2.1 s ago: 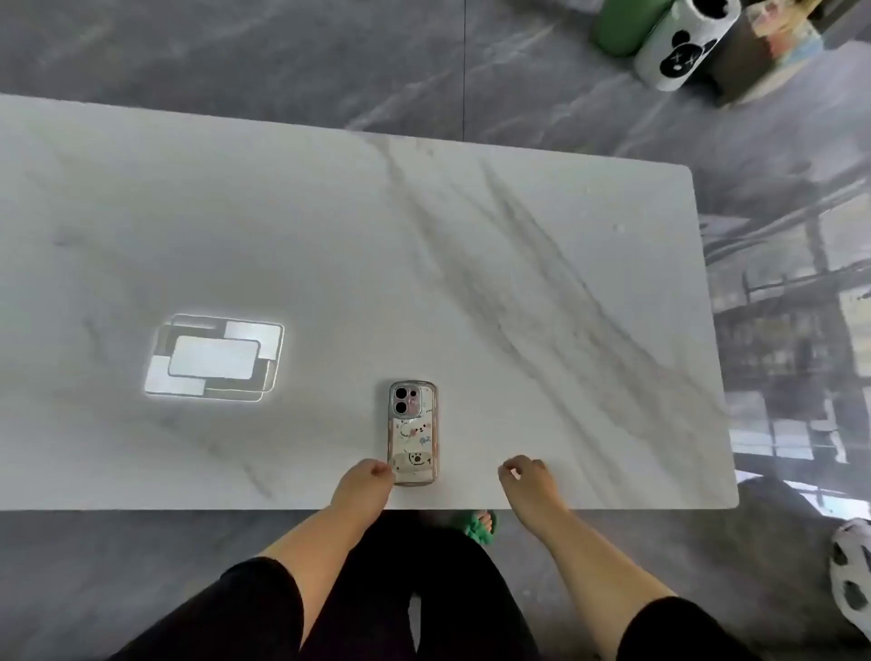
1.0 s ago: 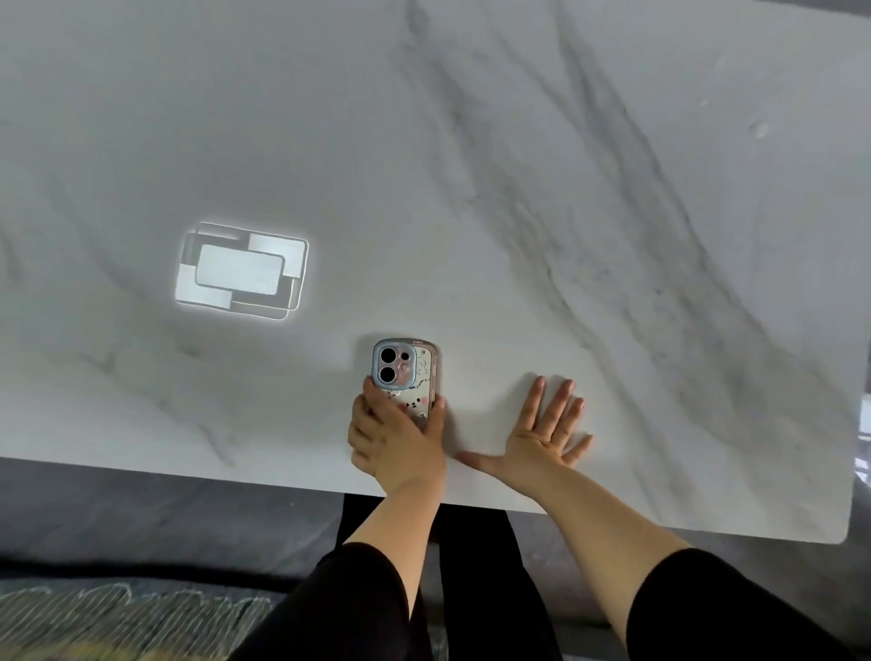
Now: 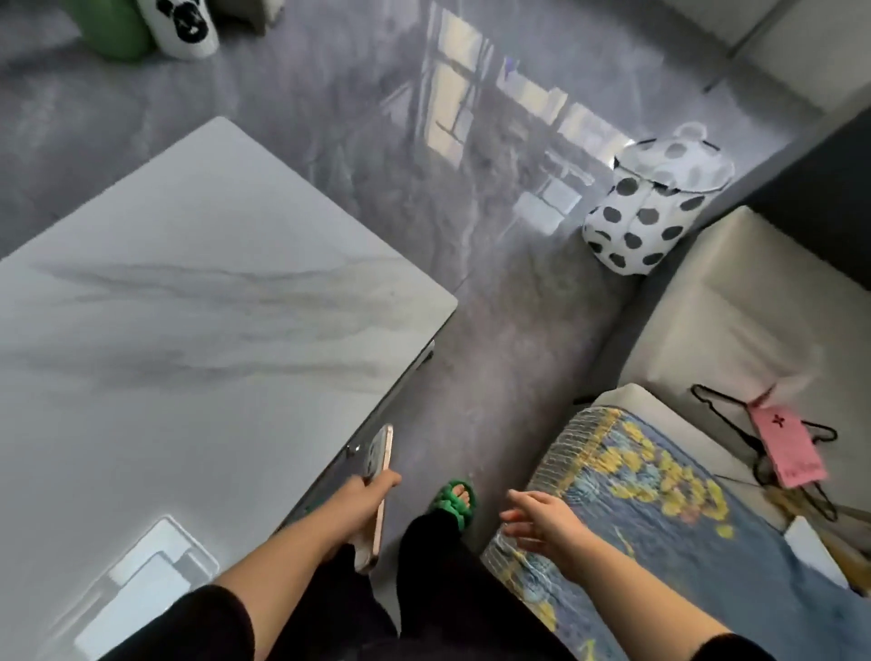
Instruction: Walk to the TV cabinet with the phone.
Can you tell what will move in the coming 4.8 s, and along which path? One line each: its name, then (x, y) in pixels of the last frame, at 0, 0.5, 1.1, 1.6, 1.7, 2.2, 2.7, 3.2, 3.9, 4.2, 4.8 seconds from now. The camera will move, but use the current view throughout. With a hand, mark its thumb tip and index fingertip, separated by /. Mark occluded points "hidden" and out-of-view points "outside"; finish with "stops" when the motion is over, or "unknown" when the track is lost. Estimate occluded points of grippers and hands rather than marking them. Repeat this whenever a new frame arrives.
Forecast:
phone in a cartoon case: (374, 496) (483, 362) (500, 225) (480, 125) (469, 113) (353, 81) outside outside outside outside outside
left hand: (400, 473)/(377, 493) (534, 335)/(495, 367) (534, 189)/(509, 219) (494, 76)/(488, 112) (481, 66)/(480, 98) (356, 45)/(364, 65) outside outside outside outside outside
right hand: (511, 498)/(508, 509) (612, 441)/(610, 454) (628, 212)/(627, 218) (586, 109)/(586, 117) (551, 81)/(553, 85) outside outside outside outside outside outside

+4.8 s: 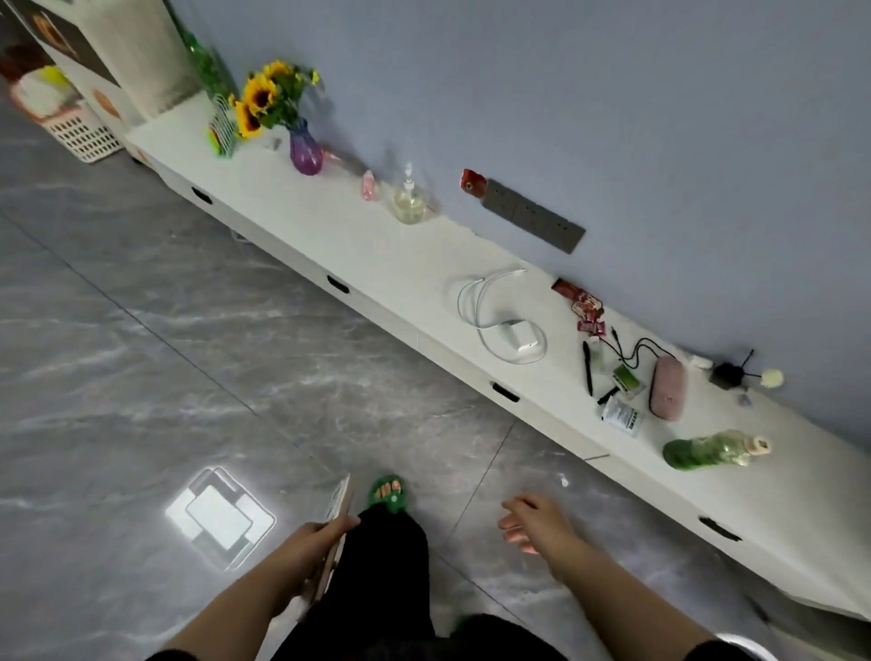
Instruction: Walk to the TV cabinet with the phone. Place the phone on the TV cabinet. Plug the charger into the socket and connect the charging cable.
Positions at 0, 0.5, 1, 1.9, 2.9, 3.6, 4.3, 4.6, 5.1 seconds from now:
phone in a cartoon case: (331, 538) (388, 336) (396, 240) (447, 266) (454, 268) (448, 272) stops
white charger plug: (521, 334) (521, 334) (521, 334) (521, 334) (521, 334) (521, 331) (545, 248) (552, 241) (554, 239)
left hand: (358, 520)/(348, 543) (413, 322)/(399, 345) (418, 238)/(406, 253) (455, 278)/(435, 262) (453, 281)/(445, 254) (500, 329)/(490, 281) stops
right hand: (509, 505)/(502, 512) (544, 424)/(535, 433) (505, 273)/(499, 281) (449, 311)/(499, 296) (456, 312)/(499, 296) (514, 331)/(533, 327) (545, 241)/(538, 248) (554, 234)/(546, 240) (556, 235)/(553, 238)

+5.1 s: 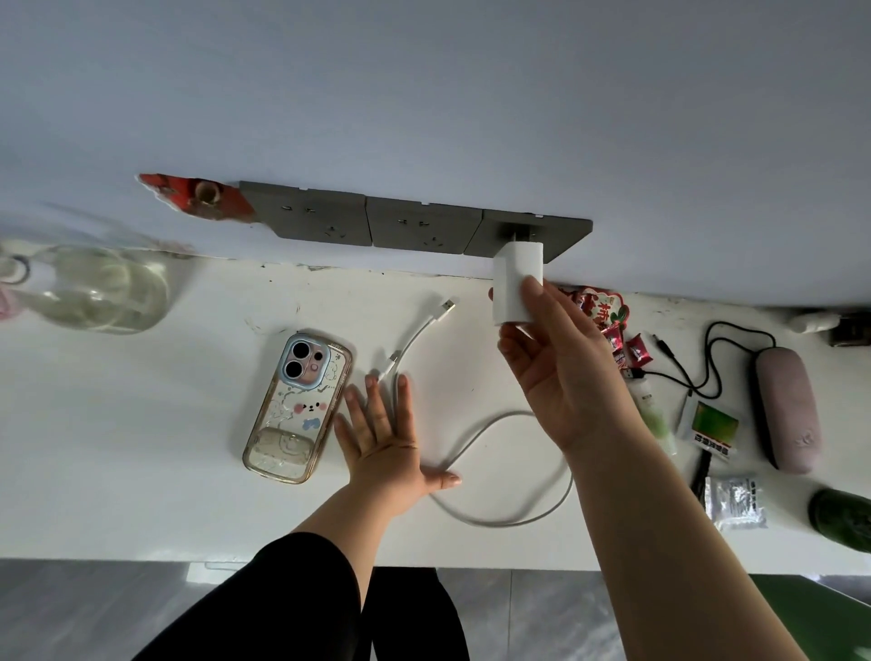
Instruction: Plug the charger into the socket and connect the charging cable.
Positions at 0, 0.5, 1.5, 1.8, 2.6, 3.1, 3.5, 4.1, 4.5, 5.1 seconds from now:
white charging cable: (490, 525) (490, 525) (490, 525) (460, 517) (480, 541) (480, 543) (471, 543) (455, 538) stops
left hand: (468, 480)/(395, 375) (468, 480)/(393, 373) (467, 480)/(391, 372) (460, 480)/(394, 377) (479, 484)/(402, 375) (445, 433)/(403, 377) stops
right hand: (525, 284)/(511, 274) (519, 278)/(511, 276) (511, 313)/(477, 334) (418, 316)/(421, 337) (509, 381)/(494, 381) (516, 356)/(501, 371) (509, 345)/(496, 359) (508, 335)/(490, 348) (505, 330)/(490, 340) (507, 328)/(490, 339)

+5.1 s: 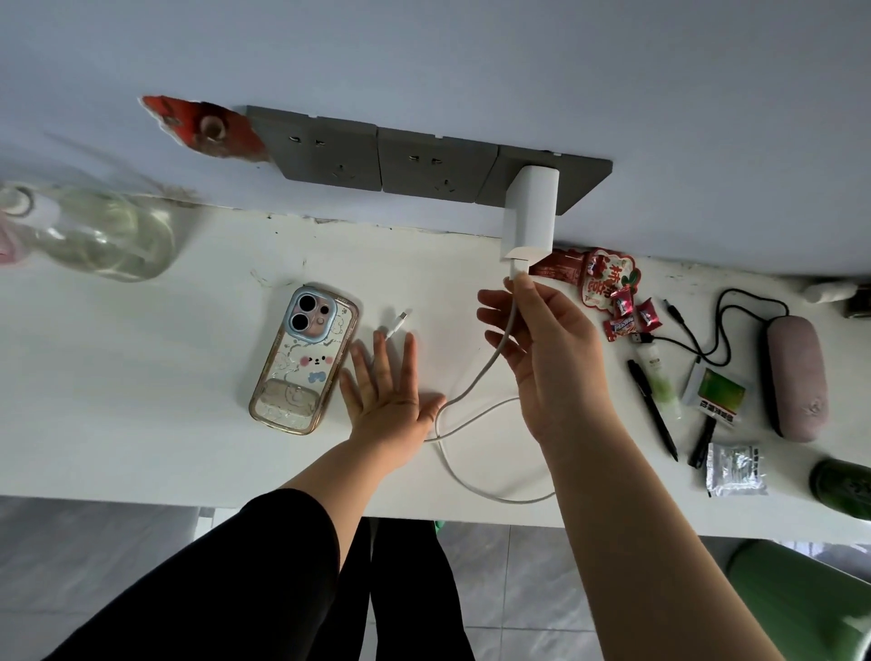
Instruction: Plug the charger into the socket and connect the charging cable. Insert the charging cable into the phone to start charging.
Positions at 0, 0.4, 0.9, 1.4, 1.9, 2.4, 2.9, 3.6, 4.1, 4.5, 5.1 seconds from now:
phone in a cartoon case: (305, 358) (305, 358) (310, 341) (308, 343) (242, 330) outside (76, 371) (57, 313) (72, 296) (89, 334) (234, 350)
white charging cable: (457, 477) (435, 449) (491, 399) (502, 404) (495, 417) (497, 577) (443, 543) (460, 492) (456, 475) (474, 444) (463, 361)
left hand: (444, 395)/(408, 335) (408, 390)/(400, 330) (342, 362)/(259, 304) (336, 373)/(271, 326) (211, 300)/(274, 294) outside/(34, 197) outside/(127, 232) outside/(175, 189) outside/(188, 183) outside/(216, 218) (103, 323)/(215, 319)
right hand: (519, 274)/(501, 285) (470, 388)/(465, 384) (369, 361)/(386, 361) (387, 369)/(385, 372) (345, 413)/(322, 428) outside unknown

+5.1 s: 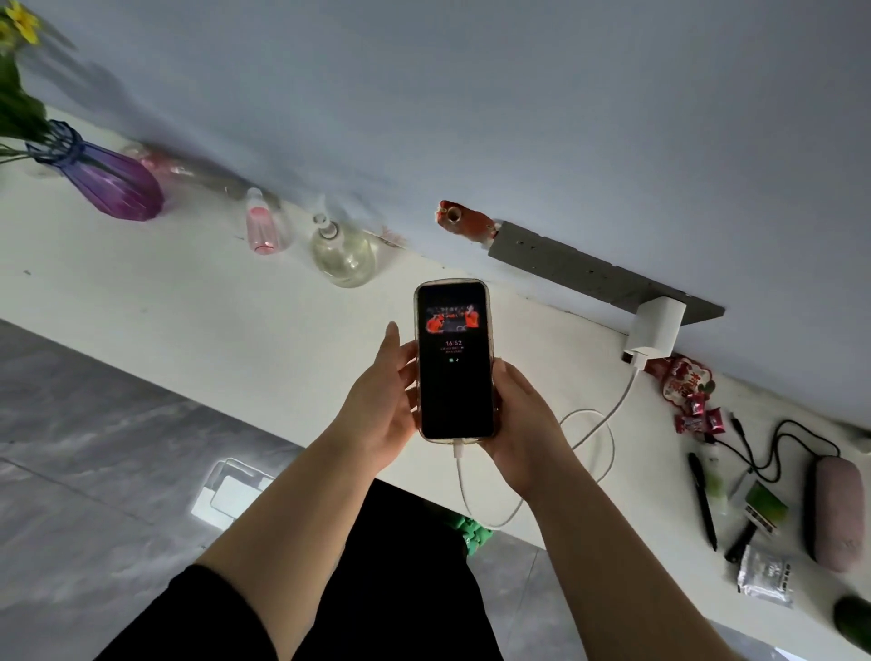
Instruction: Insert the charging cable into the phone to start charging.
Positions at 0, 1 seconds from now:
phone in a cartoon case: (455, 361) (423, 348)
white charging cable: (585, 412) (560, 398)
left hand: (396, 325)/(444, 338) (381, 323)/(408, 331)
right hand: (494, 363)/(464, 361) (453, 359)/(442, 370)

